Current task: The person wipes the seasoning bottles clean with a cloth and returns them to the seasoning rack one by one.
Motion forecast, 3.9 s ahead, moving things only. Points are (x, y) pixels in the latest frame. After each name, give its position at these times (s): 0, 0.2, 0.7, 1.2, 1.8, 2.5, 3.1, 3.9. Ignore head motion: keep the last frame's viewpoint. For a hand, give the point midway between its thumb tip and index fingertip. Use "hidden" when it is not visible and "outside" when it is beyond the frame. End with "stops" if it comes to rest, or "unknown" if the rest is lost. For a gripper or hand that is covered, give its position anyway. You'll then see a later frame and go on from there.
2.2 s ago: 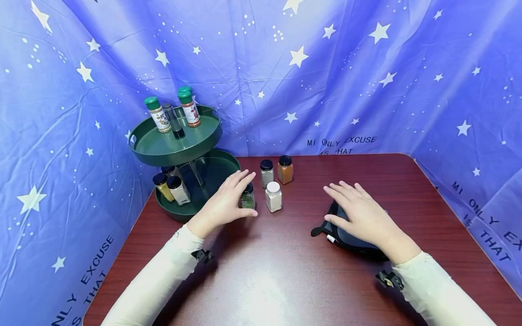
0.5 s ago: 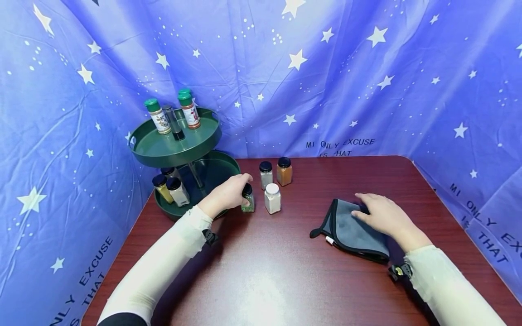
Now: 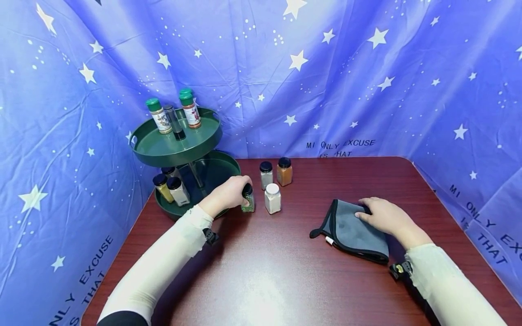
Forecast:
black-capped jar of green herbs: (249, 199) (248, 200) (248, 199) (249, 200) (255, 201) (269, 221) (277, 230) (275, 231)
gray cloth with black trim: (356, 232) (356, 232) (356, 232) (356, 232) (356, 232) (356, 232) (357, 233) (352, 219)
left hand: (256, 196) (256, 196) (255, 196) (256, 197) (263, 198) (279, 217) (287, 226) (285, 227)

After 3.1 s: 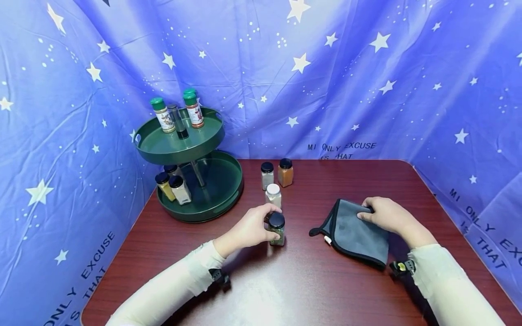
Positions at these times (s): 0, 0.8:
gray cloth with black trim: (356, 233) (353, 218)
right hand: (367, 216) (368, 203)

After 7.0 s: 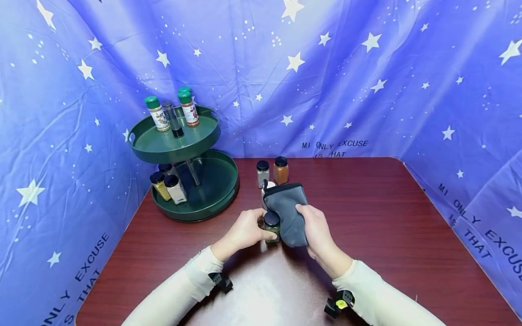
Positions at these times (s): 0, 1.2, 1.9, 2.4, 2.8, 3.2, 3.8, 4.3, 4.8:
right hand: (302, 211) (302, 219) (307, 204) (305, 199) (306, 198) (297, 203) (294, 213) (296, 212) (300, 208)

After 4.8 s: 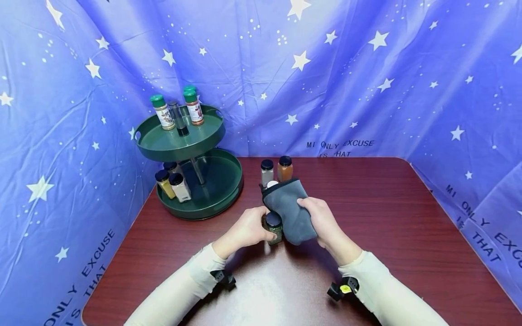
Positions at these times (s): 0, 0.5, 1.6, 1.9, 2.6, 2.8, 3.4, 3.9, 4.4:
right hand: (304, 208) (299, 215) (309, 200) (311, 199) (306, 201) (302, 206) (302, 208) (299, 214) (301, 208)

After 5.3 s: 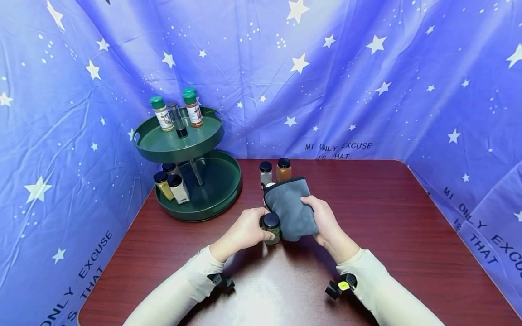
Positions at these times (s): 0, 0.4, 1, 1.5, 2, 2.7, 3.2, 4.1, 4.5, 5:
gray cloth with black trim: (291, 208) (294, 206) (295, 206) (295, 205) (291, 210) (289, 210) (287, 218) (289, 214) stops
right hand: (306, 201) (309, 199) (310, 198) (310, 199) (302, 205) (301, 207) (296, 213) (299, 210) (302, 207) (302, 206)

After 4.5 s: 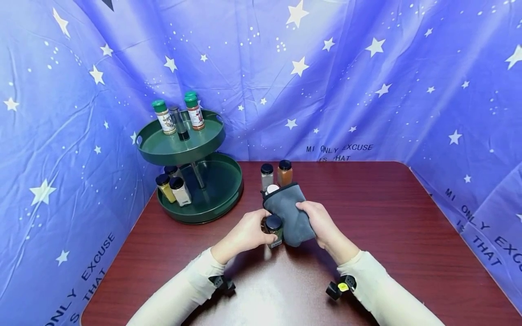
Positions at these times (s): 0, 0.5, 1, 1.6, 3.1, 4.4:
black-capped jar of green herbs: (274, 231) (274, 231) (274, 230) (273, 224) (274, 205) (274, 207)
gray cloth with black trim: (291, 214) (292, 213) (293, 211) (294, 210) (295, 207) (297, 204)
left hand: (282, 231) (283, 230) (285, 232) (283, 225) (279, 207) (281, 209)
right hand: (303, 209) (303, 208) (303, 207) (305, 206) (310, 199) (313, 198)

